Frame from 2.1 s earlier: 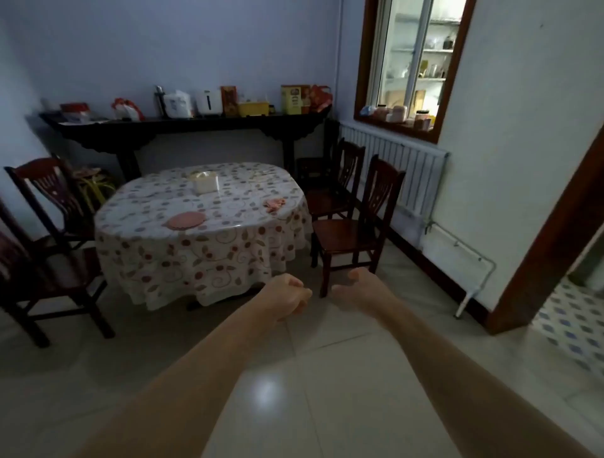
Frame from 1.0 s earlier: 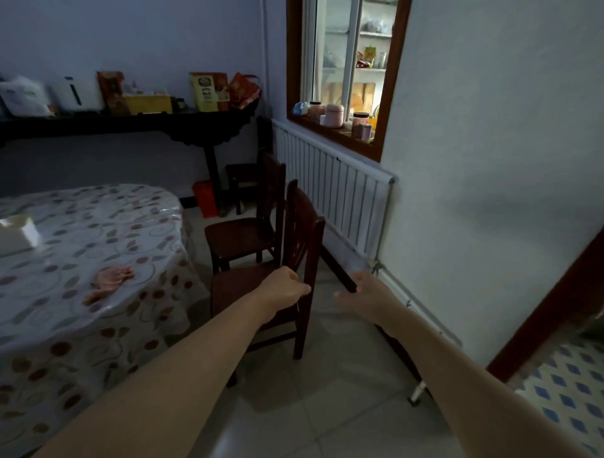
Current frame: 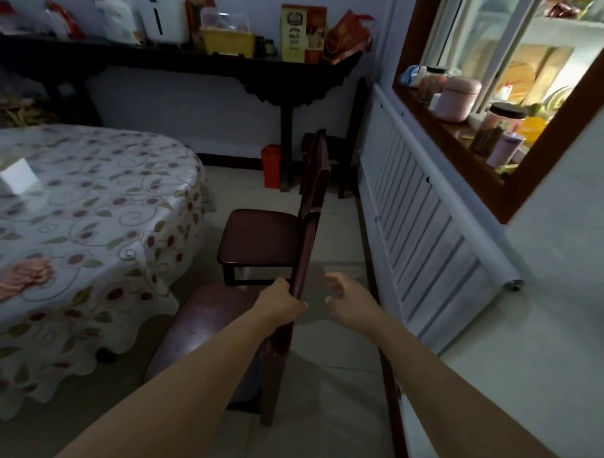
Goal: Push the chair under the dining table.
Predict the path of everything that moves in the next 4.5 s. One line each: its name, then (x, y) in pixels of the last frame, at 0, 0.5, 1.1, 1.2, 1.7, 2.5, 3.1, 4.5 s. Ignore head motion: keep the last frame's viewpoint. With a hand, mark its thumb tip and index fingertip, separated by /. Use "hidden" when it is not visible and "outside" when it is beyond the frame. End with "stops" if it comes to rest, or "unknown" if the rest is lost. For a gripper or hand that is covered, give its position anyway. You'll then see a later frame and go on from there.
dark wooden chair: (253, 345) (255, 329) (218, 312) (213, 311) (155, 290) (135, 283) (134, 281) (119, 270)
left hand: (305, 302)/(293, 293) (293, 301)/(287, 291) (183, 261)/(181, 252) (168, 256)/(164, 246) (104, 231)/(78, 217) (89, 247)/(78, 238) (97, 264)/(84, 244) (212, 179)/(197, 166)
right hand: (326, 294)/(325, 273) (305, 269)/(292, 250) (213, 225)/(194, 214) (196, 220)/(178, 209) (132, 211)/(116, 189) (113, 224)/(104, 218) (144, 221)/(129, 211) (226, 176)/(214, 152)

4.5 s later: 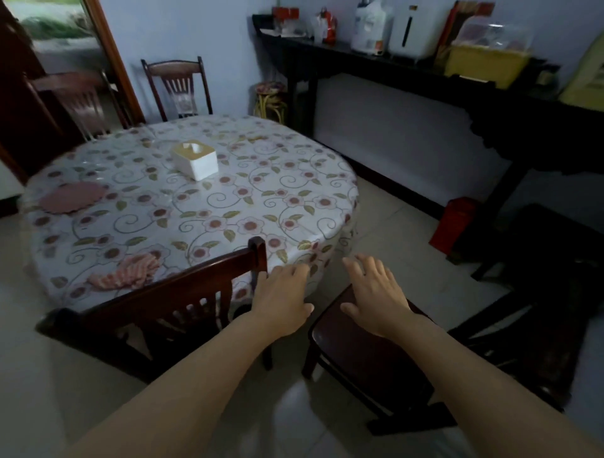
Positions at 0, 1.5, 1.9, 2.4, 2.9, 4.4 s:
dark wooden chair: (444, 364) (494, 312) (425, 256) (383, 214) (362, 196) (359, 216)
left hand: (313, 300)/(307, 265) (470, 289)/(469, 271) (383, 230)/(383, 215) (342, 203)/(334, 186) (328, 198)/(326, 183) (331, 228)/(330, 216)
right hand: (338, 302)/(342, 255) (482, 276)/(475, 247) (414, 219)/(409, 197) (375, 192)/(373, 166) (357, 186)/(353, 170) (372, 210)/(369, 197)

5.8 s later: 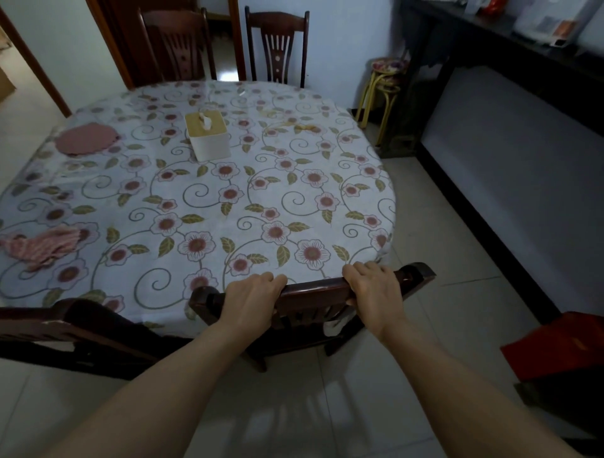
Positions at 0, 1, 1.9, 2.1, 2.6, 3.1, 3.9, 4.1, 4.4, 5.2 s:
dark wooden chair: (277, 47) (277, 47) (277, 47) (277, 47) (277, 47) (277, 47) (277, 47) (277, 47) (277, 47) (290, 47)
left hand: (273, 300)/(277, 285) (295, 300)/(290, 265) (486, 213)/(467, 189) (490, 186)/(472, 164) (462, 104)/(446, 88) (429, 59)/(415, 50) (363, 17)/(353, 12) (350, 12)/(340, 8) (330, 7)/(321, 5) (291, 23)/(281, 23)
right hand: (354, 293)/(351, 284) (333, 315)/(351, 270) (504, 231)/(514, 195) (508, 199)/(513, 166) (488, 110)/(490, 86) (444, 60)/(440, 43) (372, 23)/(367, 10) (358, 16)/(352, 5) (335, 10)/outside (283, 16)/(274, 8)

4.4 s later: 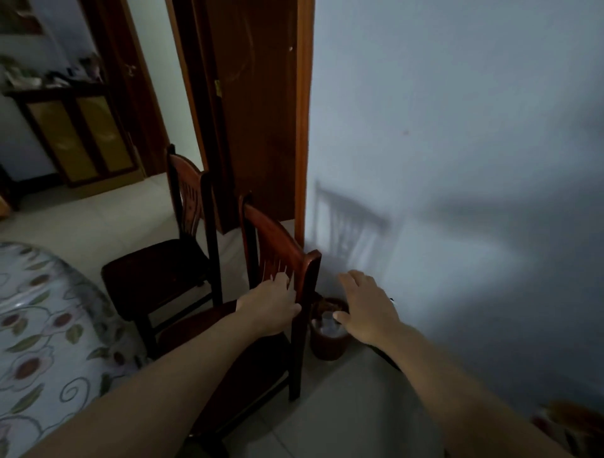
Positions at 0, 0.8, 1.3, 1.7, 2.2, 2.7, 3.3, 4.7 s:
dark wooden chair: (250, 330) (268, 281) (253, 278) (210, 292) (146, 315) (116, 341) (115, 363) (94, 378)
left hand: (299, 302)/(287, 278) (295, 246)/(274, 238) (256, 247)/(237, 239) (183, 263)/(166, 255) (115, 293)/(88, 296) (80, 317)/(52, 316) (96, 344)/(74, 349) (131, 239)/(101, 237)
right hand: (331, 309)/(337, 268) (291, 228)/(273, 211) (245, 233)/(224, 216) (174, 236)/(152, 231) (117, 264)/(84, 258) (83, 288)/(48, 288) (83, 297)/(73, 302) (145, 229)/(112, 216)

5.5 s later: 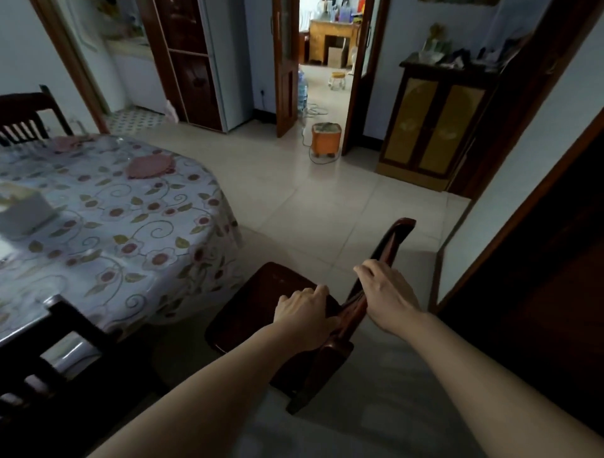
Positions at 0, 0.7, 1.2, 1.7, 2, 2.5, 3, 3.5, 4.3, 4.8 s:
dark wooden chair with stickers: (307, 326) (310, 302) (279, 263) (249, 231) (239, 218) (216, 220) (207, 241) (205, 248) (211, 243) (203, 333)
left hand: (338, 315)/(325, 289) (341, 293)/(336, 276) (258, 220)/(257, 212) (218, 197)/(213, 184) (203, 185)/(195, 174) (179, 195)/(173, 188) (177, 238)/(174, 227) (168, 248)/(171, 237) (203, 199)/(187, 201) (220, 160)/(202, 158)
right hand: (371, 289)/(356, 271) (346, 273)/(348, 245) (267, 206)/(271, 181) (246, 186)/(241, 166) (229, 176)/(222, 155) (206, 189)/(194, 172) (212, 215)/(199, 206) (225, 215)/(208, 211) (212, 198)/(202, 182) (230, 159)/(218, 144)

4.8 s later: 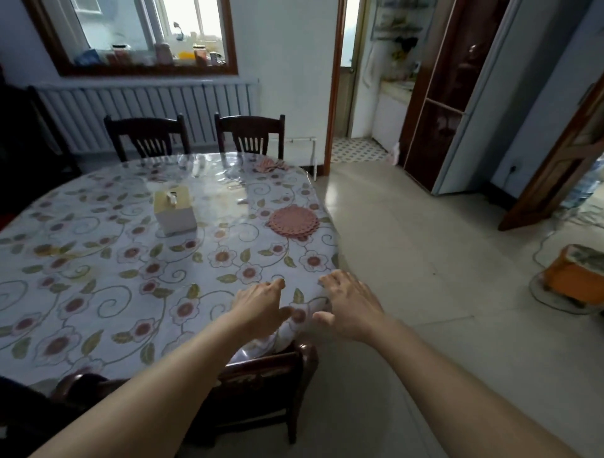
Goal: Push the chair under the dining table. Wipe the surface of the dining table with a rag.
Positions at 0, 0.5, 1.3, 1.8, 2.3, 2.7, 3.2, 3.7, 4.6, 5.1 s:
pink striped rag: (270, 164) (270, 164) (270, 164) (270, 164) (270, 164) (266, 158) (273, 157) (245, 172) (241, 181) (267, 179)
left hand: (295, 305)/(283, 281) (358, 237)/(345, 220) (326, 163)/(312, 156) (294, 161)/(279, 158) (276, 168)/(265, 170) (270, 166)/(259, 165) (260, 161)/(262, 157) (248, 179)/(240, 179) (246, 186)/(237, 185) (272, 191)/(265, 193)
right hand: (311, 311)/(318, 274) (370, 242)/(370, 214) (337, 165)/(328, 152) (304, 160)/(296, 154) (280, 164)/(272, 162) (268, 156)/(266, 157) (265, 145)/(264, 147) (246, 161)/(241, 162) (244, 183)/(232, 182) (273, 183)/(260, 177)

